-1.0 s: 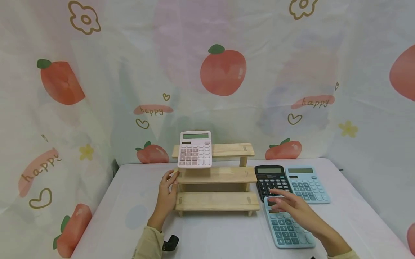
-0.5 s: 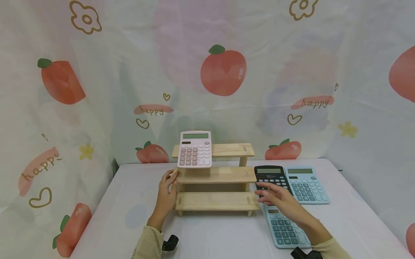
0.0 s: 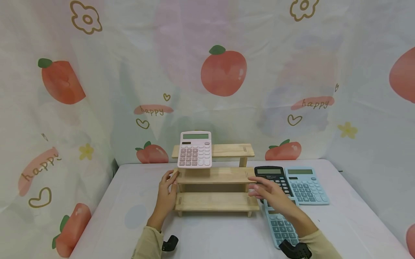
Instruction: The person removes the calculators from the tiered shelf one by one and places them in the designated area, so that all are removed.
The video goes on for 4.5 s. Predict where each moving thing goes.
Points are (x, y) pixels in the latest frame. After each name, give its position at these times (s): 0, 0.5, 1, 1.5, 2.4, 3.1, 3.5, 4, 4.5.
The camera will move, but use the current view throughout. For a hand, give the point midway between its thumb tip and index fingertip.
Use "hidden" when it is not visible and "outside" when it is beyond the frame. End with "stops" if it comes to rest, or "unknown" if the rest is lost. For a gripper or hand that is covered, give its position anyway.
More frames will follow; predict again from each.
pink calculator: (195, 150) (195, 150) (195, 150) (195, 150) (195, 150) (196, 149) (200, 151) (204, 153) (208, 156)
right hand: (257, 180) (242, 174) (229, 168) (224, 163) (216, 157) (217, 157) (222, 157) (227, 160) (232, 163)

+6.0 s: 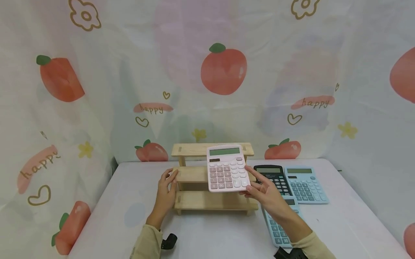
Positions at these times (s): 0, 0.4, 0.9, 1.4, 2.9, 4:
pink calculator: (228, 168) (235, 174) (245, 177) (249, 181) (278, 194) (296, 198)
right hand: (253, 175) (261, 181) (271, 184) (275, 188) (306, 203) (326, 208)

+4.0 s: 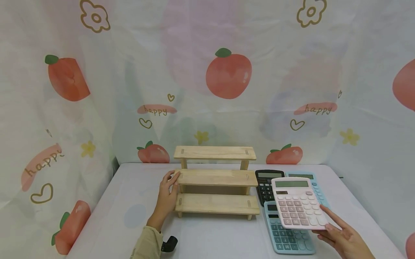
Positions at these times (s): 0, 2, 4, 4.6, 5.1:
pink calculator: (298, 203) hidden (325, 228) stops

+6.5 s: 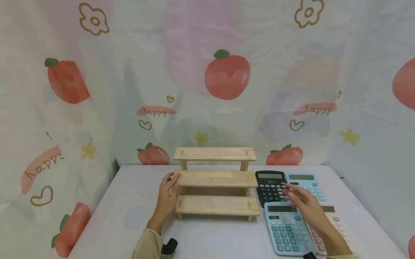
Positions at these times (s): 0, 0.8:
right hand: (292, 186) (276, 177)

